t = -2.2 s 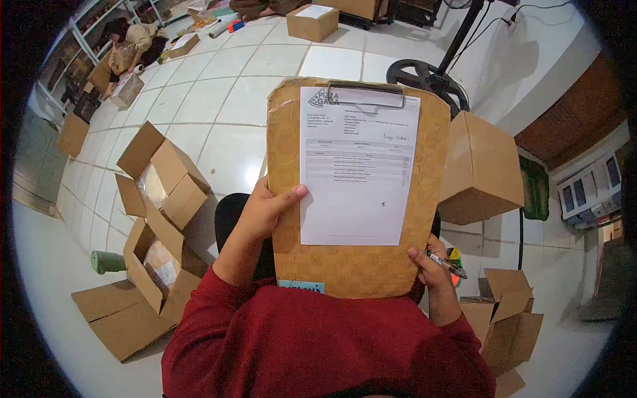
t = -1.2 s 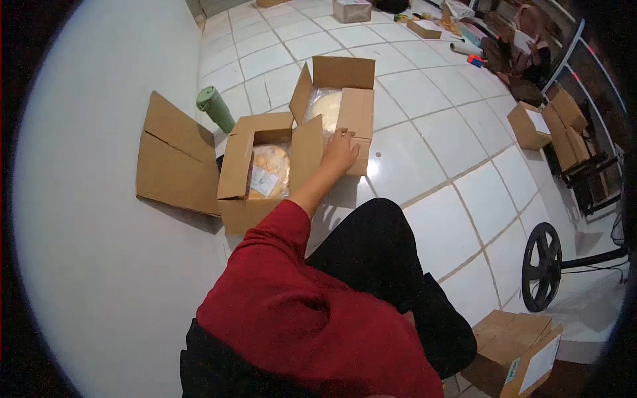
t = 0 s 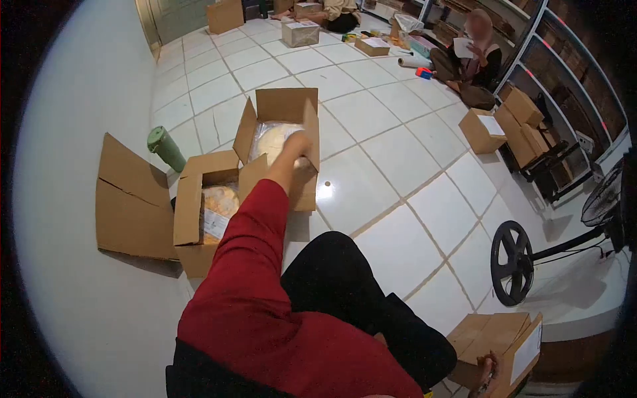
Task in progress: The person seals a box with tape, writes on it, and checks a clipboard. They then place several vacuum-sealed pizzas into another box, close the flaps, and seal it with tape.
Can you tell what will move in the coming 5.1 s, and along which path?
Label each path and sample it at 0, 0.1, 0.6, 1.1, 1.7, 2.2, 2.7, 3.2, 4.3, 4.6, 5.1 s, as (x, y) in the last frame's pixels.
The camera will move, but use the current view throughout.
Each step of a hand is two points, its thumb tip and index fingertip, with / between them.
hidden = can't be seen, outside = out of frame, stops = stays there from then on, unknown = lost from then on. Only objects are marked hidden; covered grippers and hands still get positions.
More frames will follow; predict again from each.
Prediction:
marker pen: (485, 383) (478, 379) (437, 381) (405, 388) hidden hidden hidden hidden hidden hidden hidden
open cardboard box: (281, 144) (286, 144) (411, 205) (465, 257) (453, 258) (443, 277) stops
vacuum-sealed cheese pizza: (277, 143) (285, 147) (422, 213) (471, 263) (452, 262) (435, 278) (430, 276) (437, 276) (320, 281) stops
left hand: (309, 145)/(305, 144) (328, 144)/(326, 145) (444, 238)/(442, 233) (442, 299)/(453, 286) (427, 291)/(433, 290) (409, 277)/(416, 260) (388, 283)/(410, 264) (396, 283)/(410, 253) (281, 257)/(283, 247) (281, 250)/(283, 248) (282, 258)/(286, 255)
right hand: (489, 366)/(495, 351) (479, 358)/(486, 345) (438, 383)/(448, 378) (402, 391)/(402, 391) (471, 345)/(472, 339) (440, 298)/(440, 307) (441, 285)/(438, 296) (445, 284)/(444, 290) (434, 279)/(428, 286) (430, 283)/(428, 287) (443, 278)/(444, 278)

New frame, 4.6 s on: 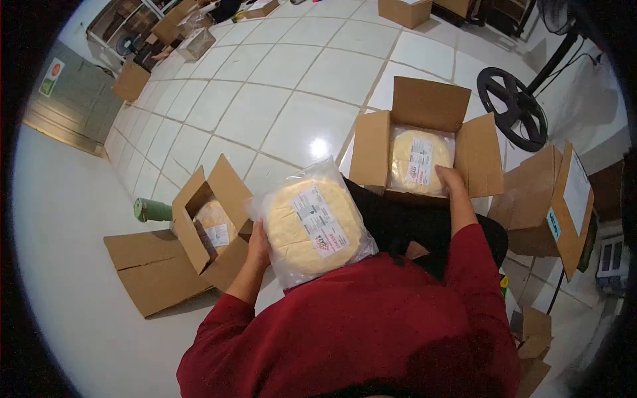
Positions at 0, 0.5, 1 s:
pair of vacuum-sealed cheese pizzas: (419, 160) (421, 152) (310, 229)
left hand: (264, 220)/(270, 217) (267, 226)/(274, 221) (235, 230)/(266, 220)
right hand: (433, 166)/(435, 172) (433, 153)/(438, 153) (393, 193)/(403, 177)

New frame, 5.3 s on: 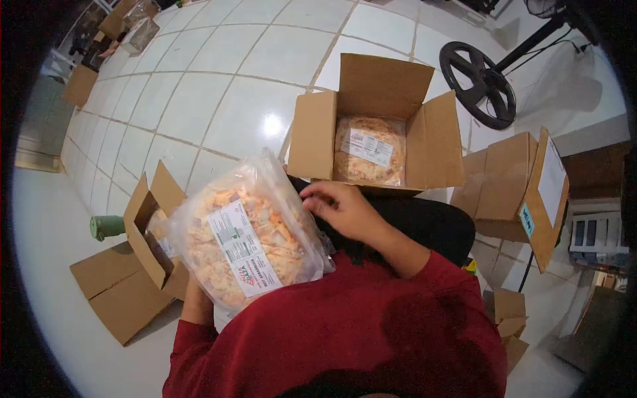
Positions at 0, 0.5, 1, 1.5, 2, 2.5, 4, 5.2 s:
vacuum-sealed meat-topped pizza: (370, 150) (368, 151) (395, 125) (249, 225) (282, 234) (283, 244) (283, 224) (301, 257)
right hand: (318, 189)/(316, 183) (386, 163)/(388, 165) (424, 143)/(437, 122) (357, 208)/(338, 189) (363, 195)/(346, 181) (385, 193)/(363, 177) (392, 221)/(387, 169) (407, 199)/(383, 178)

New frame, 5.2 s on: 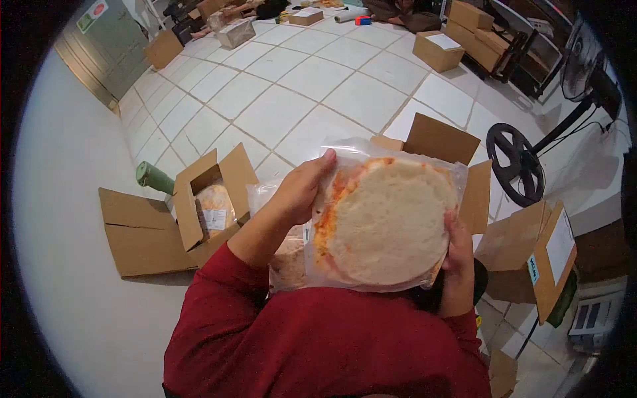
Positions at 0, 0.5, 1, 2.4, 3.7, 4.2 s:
vacuum-sealed meat-topped pizza: (386, 221) (409, 205) (335, 168) hidden (301, 215) (274, 265)
vacuum-sealed meat-topped pizza: (439, 197) (439, 197) (439, 197) (424, 191) (385, 168) (318, 215)
left hand: (326, 149)/(351, 166) (351, 172)/(370, 175) unknown
right hand: (452, 212)/(436, 200) (470, 208)/(452, 193) (339, 289)/(336, 232) (431, 197)/(435, 194) (447, 210)/(462, 178) (365, 253)/(355, 250)

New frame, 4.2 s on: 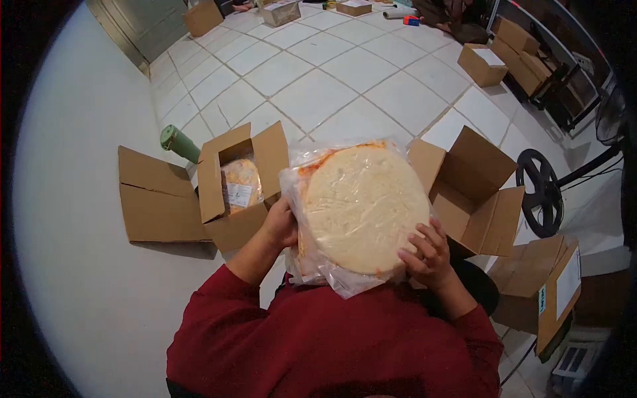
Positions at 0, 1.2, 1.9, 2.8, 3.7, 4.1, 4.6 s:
vacuum-sealed meat-topped pizza: (346, 267) (346, 267) (346, 267) (500, 193) (431, 212) (478, 201) (455, 208)
vacuum-sealed meat-topped pizza: (305, 254) (352, 207) hidden hidden hidden hidden hidden
vacuum-sealed meat-topped pizza: (362, 210) (491, 143) (286, 153) (228, 140) (246, 138) (249, 134) (251, 130)
left hand: (297, 187)/(322, 187) (303, 187)/(322, 186) (224, 161)/(242, 142) (182, 172)/(207, 147) (202, 164)/(224, 144) (203, 159)/(224, 140) (209, 157)/(228, 136)
right hand: (400, 256)/(395, 252) (551, 197)/(547, 179) (416, 216)/(420, 206) (509, 246)/(526, 224) (456, 248)/(465, 233) (496, 209)/(498, 204) (383, 239)/(405, 209)

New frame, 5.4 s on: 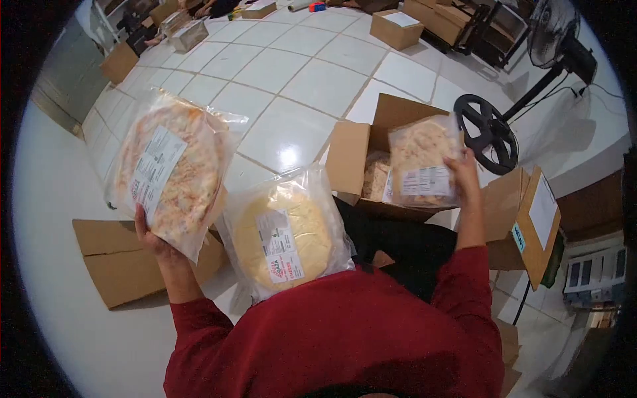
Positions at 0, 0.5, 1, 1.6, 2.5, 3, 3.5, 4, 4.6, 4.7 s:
vacuum-sealed cheese pizza: hidden hidden hidden hidden hidden hidden hidden (258, 235) (279, 229) (281, 226)
pair of vacuum-sealed cheese pizzas: (285, 237) (285, 237) (285, 237) (285, 237) (285, 237) (287, 240) (288, 245) (316, 230) (463, 181) (484, 186)
vacuum-sealed meat-topped pizza: (425, 162) (404, 184) hidden hidden hidden hidden hidden hidden hidden hidden
vacuum-sealed meat-topped pizza: (173, 171) (297, 160) (412, 184) (422, 158) (398, 174) (395, 178) stops
left hand: (140, 206)/(157, 180) (233, 170)/(252, 145) (372, 159)/(352, 152) (375, 141)/(362, 125) (218, 193)/(210, 182) (233, 231)/(247, 231) (222, 227)/(249, 222) (263, 245)/(261, 228) (299, 242)/(288, 218) (325, 234)/(308, 203)
right hand: (444, 159)/(455, 148) (427, 154)/(384, 147) (428, 187)/(420, 185) (440, 158)/(437, 155) (395, 195)/(417, 173) (402, 202)/(407, 177) (332, 230)/(342, 210) (355, 224)/(346, 215) (476, 205)/(462, 187) (479, 205)/(464, 187)

